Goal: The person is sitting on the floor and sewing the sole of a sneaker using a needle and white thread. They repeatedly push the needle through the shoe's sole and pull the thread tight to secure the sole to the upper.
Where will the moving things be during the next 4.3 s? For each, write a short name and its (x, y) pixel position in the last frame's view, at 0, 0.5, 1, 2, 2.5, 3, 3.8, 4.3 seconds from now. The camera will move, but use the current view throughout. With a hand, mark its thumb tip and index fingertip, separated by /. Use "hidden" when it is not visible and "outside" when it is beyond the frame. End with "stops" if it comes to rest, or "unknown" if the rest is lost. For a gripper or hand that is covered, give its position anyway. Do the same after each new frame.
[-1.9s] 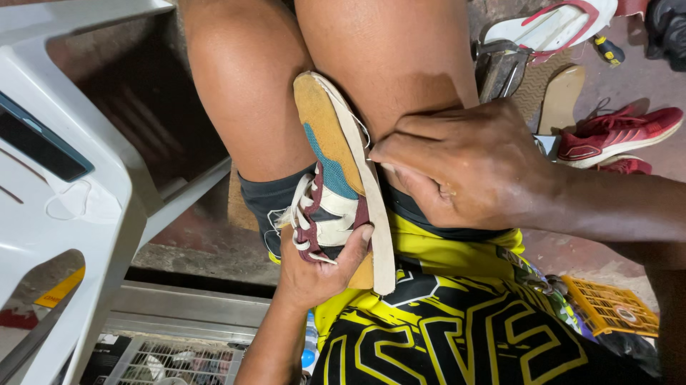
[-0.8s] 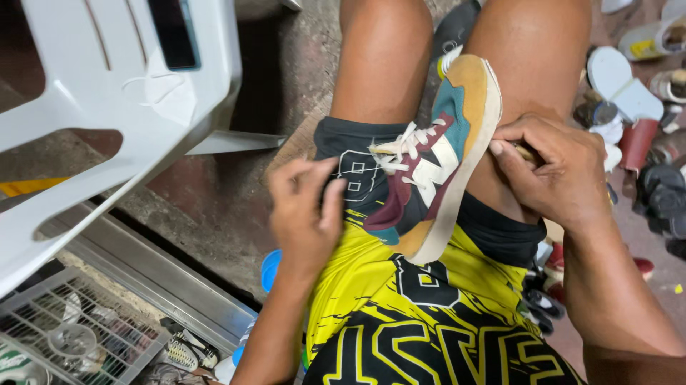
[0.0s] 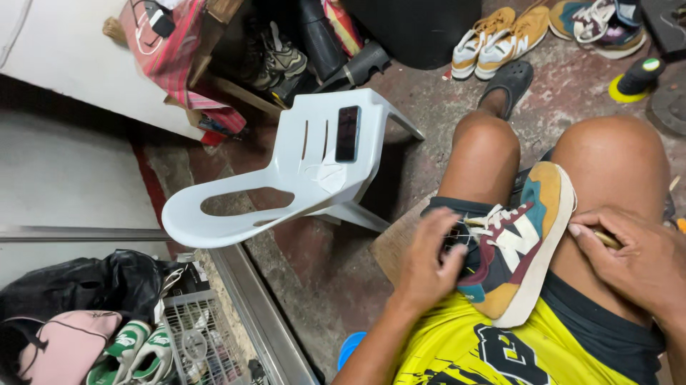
multicolored sneaker: (525, 242) (519, 240) (510, 239) (502, 250) (507, 242) (508, 243) (554, 216) (562, 219)
wooden-handled sewing awl: (602, 236) (605, 239) (619, 247) hidden hidden hidden (602, 248) (602, 256)
white sewing thread: (573, 199) (573, 199) (573, 199) (552, 213) (565, 207) (570, 211) (580, 214) (622, 214)
left hand: (460, 249)/(452, 218) (431, 252)/(429, 253) (491, 253)/(505, 251) (497, 235)/(505, 229) (502, 245)/(504, 223) (498, 235)/(507, 224) (517, 222)/(526, 203) (577, 232)/(587, 222)
right hand: (574, 227)/(574, 220) (585, 232)/(583, 225) (590, 242)/(574, 233) (584, 234)/(569, 224) (584, 246)/(580, 231) (564, 234)/(591, 235) (604, 247)/(633, 258) (595, 266)/(592, 263)

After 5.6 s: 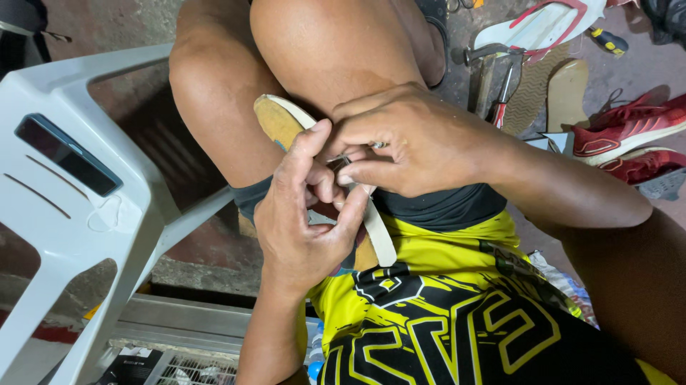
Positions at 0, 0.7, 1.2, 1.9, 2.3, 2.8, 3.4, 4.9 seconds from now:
wooden-handled sewing awl: (364, 150) (396, 142) (372, 145) (384, 130) (382, 122) (391, 187) (373, 197) (382, 170)
white sewing thread: (345, 161) (351, 168) (342, 170) (359, 160) (347, 143) (353, 191) (357, 194) (369, 146)
left hand: (368, 180)/(317, 120) (365, 185)/(327, 121) (372, 192)/(316, 131) (377, 197)/(357, 156) (367, 192)/(366, 144) (360, 200)/(342, 146) (363, 197)/(345, 144) (296, 252)/(294, 289)
right hand: (350, 171)/(333, 156) (364, 157)/(360, 148) (354, 177)/(345, 152) (356, 142)/(361, 123) (353, 132)/(356, 115) (406, 193)/(382, 155) (352, 236)/(331, 162) (343, 207)/(345, 139)

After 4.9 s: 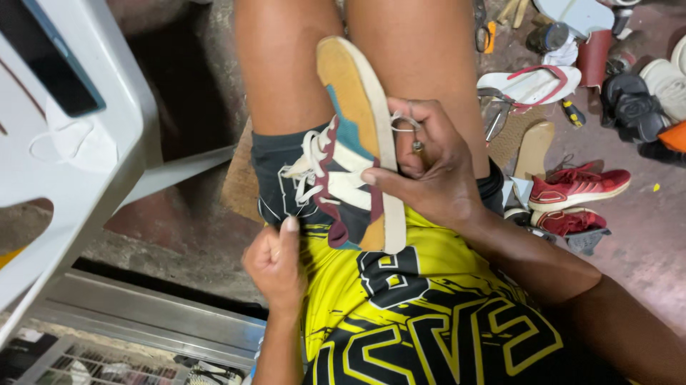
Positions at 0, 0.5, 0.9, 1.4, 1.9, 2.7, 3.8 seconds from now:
multicolored sneaker: (356, 155) (356, 152) (360, 158) (348, 159) (335, 169) (332, 166) (354, 163)
wooden-handled sewing awl: (418, 145) (412, 143) (421, 146) (417, 154) (468, 108) (434, 93) (412, 121)
white sewing thread: (403, 124) (386, 124) (405, 122) (383, 126) (369, 140) (378, 127) hidden
left hand: (289, 221)/(279, 260) (274, 254)/(267, 271) (323, 221)/(308, 209) (311, 201)/(323, 211) (311, 201)/(319, 186) (301, 212)/(299, 241) (347, 227)/(345, 220)
right hand: (368, 176)/(388, 107) (365, 175)/(383, 109) (372, 177)/(393, 108) (379, 181)/(415, 78) (430, 122)/(425, 67) (415, 100)/(413, 110) (380, 123)/(389, 123)

